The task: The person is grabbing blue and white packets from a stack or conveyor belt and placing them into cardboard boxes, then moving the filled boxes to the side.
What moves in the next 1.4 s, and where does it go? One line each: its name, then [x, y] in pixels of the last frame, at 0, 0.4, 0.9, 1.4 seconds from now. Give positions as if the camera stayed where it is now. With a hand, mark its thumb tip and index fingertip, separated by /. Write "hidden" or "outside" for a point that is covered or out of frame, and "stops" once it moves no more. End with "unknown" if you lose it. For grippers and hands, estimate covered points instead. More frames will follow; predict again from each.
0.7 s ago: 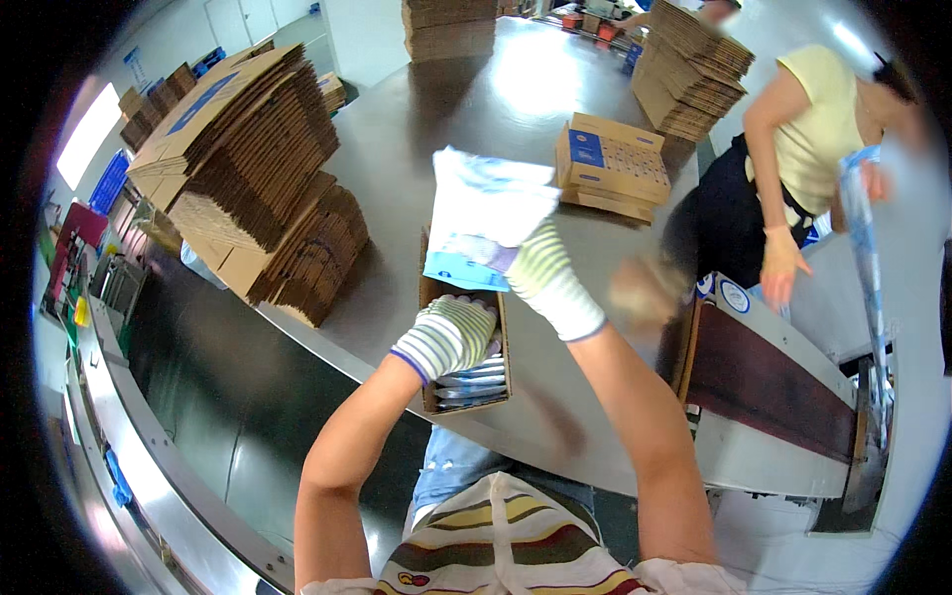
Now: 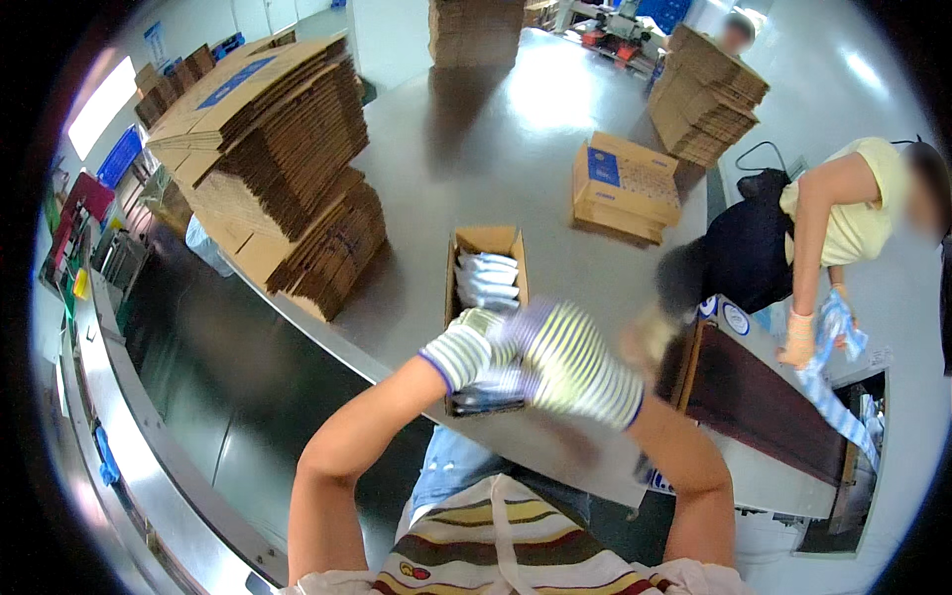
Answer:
open narrow cardboard box: [486, 315] [482, 242] [575, 48] [575, 48]
left hand: [521, 348]/[520, 336] [426, 346]/[432, 320] [423, 307]/[442, 309] [422, 289]/[432, 289]
right hand: [498, 372]/[495, 332] [469, 314]/[471, 307] [433, 368]/[432, 330] [447, 393]/[452, 358]

